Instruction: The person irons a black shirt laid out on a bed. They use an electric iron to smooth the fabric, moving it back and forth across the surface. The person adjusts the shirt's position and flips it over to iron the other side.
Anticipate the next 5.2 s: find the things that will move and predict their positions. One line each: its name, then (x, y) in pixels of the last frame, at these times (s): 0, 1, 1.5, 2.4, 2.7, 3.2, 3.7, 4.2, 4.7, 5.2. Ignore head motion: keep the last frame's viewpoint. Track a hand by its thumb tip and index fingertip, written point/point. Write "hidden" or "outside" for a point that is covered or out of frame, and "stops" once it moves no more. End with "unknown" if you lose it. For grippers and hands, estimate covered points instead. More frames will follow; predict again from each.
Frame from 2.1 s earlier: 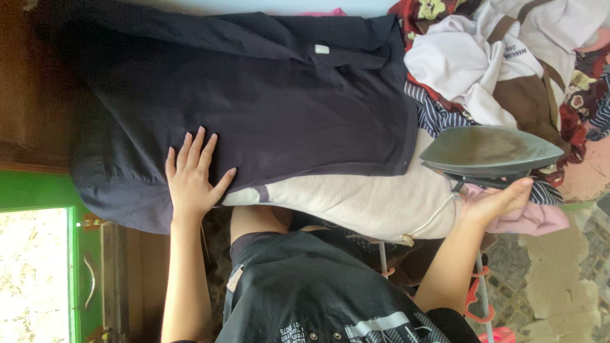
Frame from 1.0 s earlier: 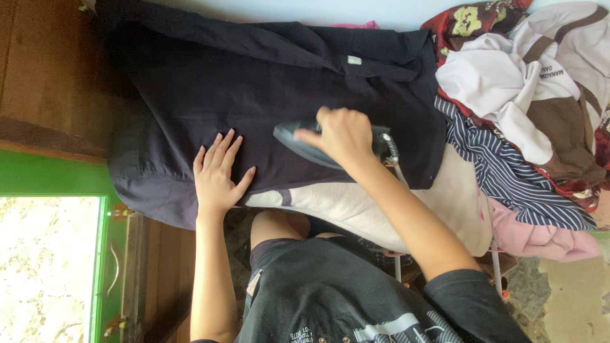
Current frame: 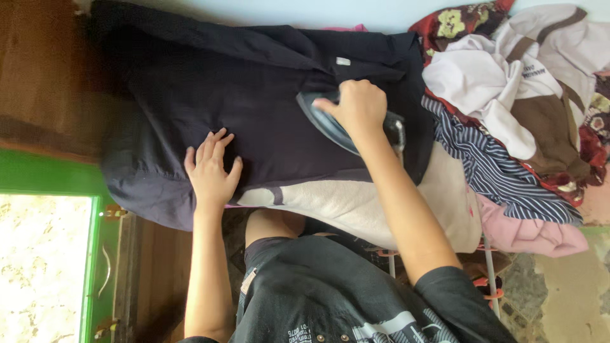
black electric iron: (349, 124) (418, 145) (413, 134) (409, 133) (408, 155) (403, 146) (361, 163) (345, 142) (294, 143) (291, 147)
black shirt: (265, 114) (265, 114) (265, 114) (265, 114) (265, 114) (265, 114) (265, 114) (265, 114) (265, 113) (246, 113)
left hand: (239, 158)/(229, 136) (301, 140)/(298, 113) (300, 140)/(299, 113) (300, 139)/(298, 113) (300, 139)/(296, 112) (299, 141)/(296, 114) (282, 139)/(284, 117) (132, 184)/(105, 182) (115, 187)/(115, 199) (94, 197)/(94, 199)
right hand: (315, 107)/(347, 102) (391, 147)/(424, 139) (397, 97)/(420, 106) (396, 95)/(417, 105) (385, 144)/(405, 141) (390, 110)/(412, 119) (334, 161)/(355, 159) (318, 111)/(340, 118) (262, 122)/(286, 124) (259, 149)/(282, 144)

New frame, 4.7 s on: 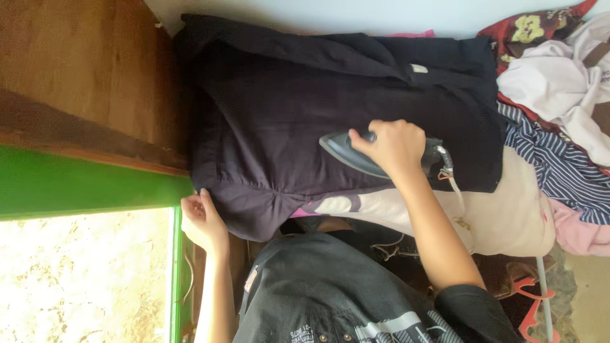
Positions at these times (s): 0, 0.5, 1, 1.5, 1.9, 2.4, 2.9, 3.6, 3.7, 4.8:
black electric iron: (376, 152) (374, 156) (366, 142) (349, 149) (339, 154) (310, 139) (268, 143) (248, 142) (250, 151) (373, 174)
left hand: (205, 192)/(203, 203) (199, 202)/(197, 204) (200, 202)/(177, 204) (210, 198)/(187, 174) (208, 201)/(184, 178) (209, 201)/(186, 176) (209, 201)/(186, 175) (205, 207)/(176, 190) (207, 203)/(183, 186) (300, 152)/(300, 132)
right hand: (351, 133)/(374, 134) (348, 159)/(371, 154) (340, 120)/(363, 124) (321, 134)/(345, 136) (311, 158)/(335, 146) (278, 122)/(305, 123) (229, 135)/(260, 129) (210, 144)/(236, 131) (217, 155)/(241, 138) (348, 182)/(368, 165)

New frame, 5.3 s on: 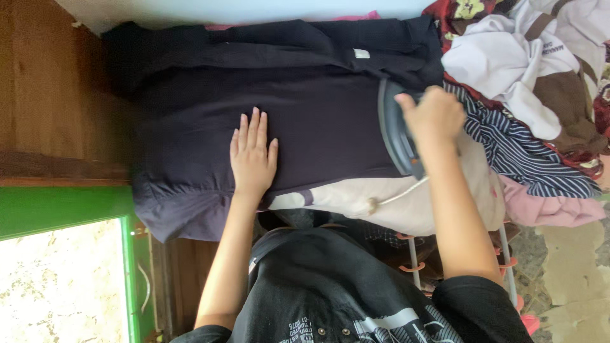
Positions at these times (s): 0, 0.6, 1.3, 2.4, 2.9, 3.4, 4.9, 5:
black electric iron: (408, 129) (438, 140) (441, 148) (403, 114) (372, 134) (352, 139) (224, 125) (210, 118)
left hand: (275, 141)/(261, 113) (273, 138)/(261, 111) (267, 131)/(255, 105) (267, 128)/(255, 103) (265, 128)/(252, 102) (188, 149)/(165, 124) (173, 149)/(151, 126) (173, 149)/(150, 127)
right hand: (399, 99)/(429, 104) (417, 126)/(450, 121) (417, 144)/(444, 140) (389, 74)/(405, 83) (344, 108)/(366, 116) (330, 128)/(346, 132) (198, 133)/(213, 113) (181, 118)/(201, 99)

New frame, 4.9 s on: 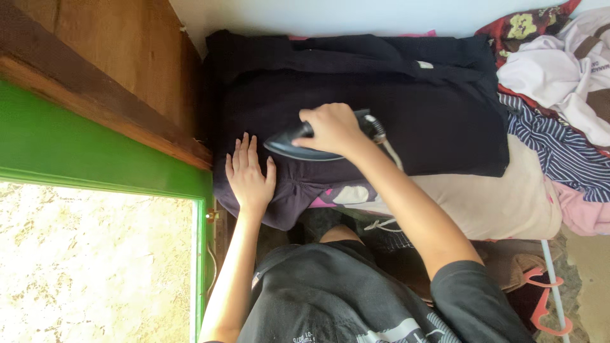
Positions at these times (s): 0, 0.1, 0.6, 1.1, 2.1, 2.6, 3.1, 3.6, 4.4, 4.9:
black electric iron: (319, 138) (308, 132) (284, 123) (286, 138) (410, 152) (461, 154) (525, 151) (537, 141) (539, 157) (504, 166)
left hand: (269, 159)/(252, 137) (268, 159)/(251, 138) (262, 162)/(241, 142) (248, 157)/(227, 140) (276, 163)/(260, 142) (367, 151)/(361, 123) (367, 153)/(361, 125) (369, 153)/(362, 125) (367, 151)/(359, 124) (366, 149)/(357, 123)
right hand: (296, 145)/(310, 127) (282, 131)/(302, 114) (252, 125)/(276, 109) (252, 144)/(274, 124) (385, 152)/(403, 131) (444, 133)/(473, 130) (510, 134)/(539, 131) (526, 102)/(555, 108) (525, 130)/(544, 139) (478, 165)/(494, 164)

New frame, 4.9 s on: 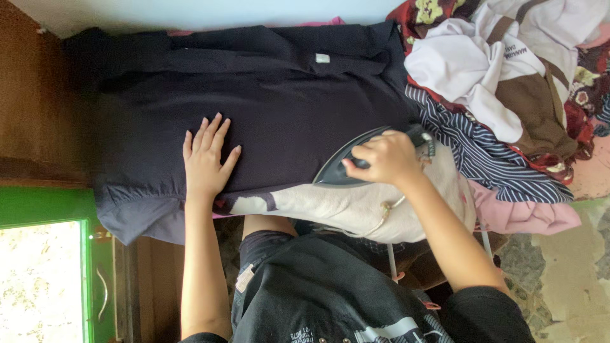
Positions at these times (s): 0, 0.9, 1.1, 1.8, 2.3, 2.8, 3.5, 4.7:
black electric iron: (367, 160) (349, 125) (351, 120) (261, 106) (383, 119) (402, 133) (386, 142) (241, 143)
left hand: (239, 147)/(226, 119) (237, 146)/(222, 118) (229, 145)/(220, 118) (203, 111)/(200, 90) (207, 114)/(204, 93) (214, 115)/(208, 92) (137, 173)/(115, 156) (139, 178)/(113, 153)
right hand: (343, 160)/(360, 158) (325, 91)/(356, 95) (322, 92)/(349, 90) (229, 90)/(253, 82) (374, 89)/(405, 88) (379, 114)/(404, 112) (367, 137)/(389, 136) (206, 122)/(233, 127)

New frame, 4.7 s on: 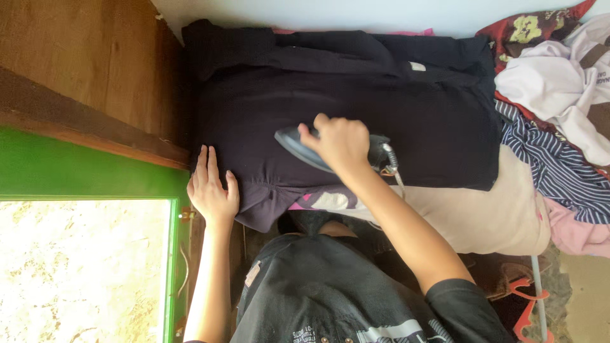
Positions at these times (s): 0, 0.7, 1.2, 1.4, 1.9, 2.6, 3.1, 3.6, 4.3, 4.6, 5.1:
black electric iron: (331, 150) (287, 144) (258, 139) (251, 122) (278, 131) (391, 127) (439, 151) (492, 151) (494, 165) (510, 168) (564, 172)
left hand: (229, 172)/(210, 147) (221, 172)/(202, 147) (221, 172)/(197, 148) (222, 173)/(199, 148) (237, 149)/(221, 122) (256, 131)/(242, 104) (262, 134)/(248, 108) (259, 133)/(248, 111) (345, 153)/(330, 126) (343, 154)/(328, 128) (342, 155)/(326, 130)
right hand: (301, 127)/(325, 134) (257, 125)/(282, 130) (224, 135)/(249, 130) (214, 98)/(240, 105) (241, 122)/(268, 110) (376, 101)/(401, 98) (422, 138)/(445, 129) (483, 130)/(507, 128) (481, 146)/(505, 145) (526, 144)/(530, 152) outside/(595, 189)

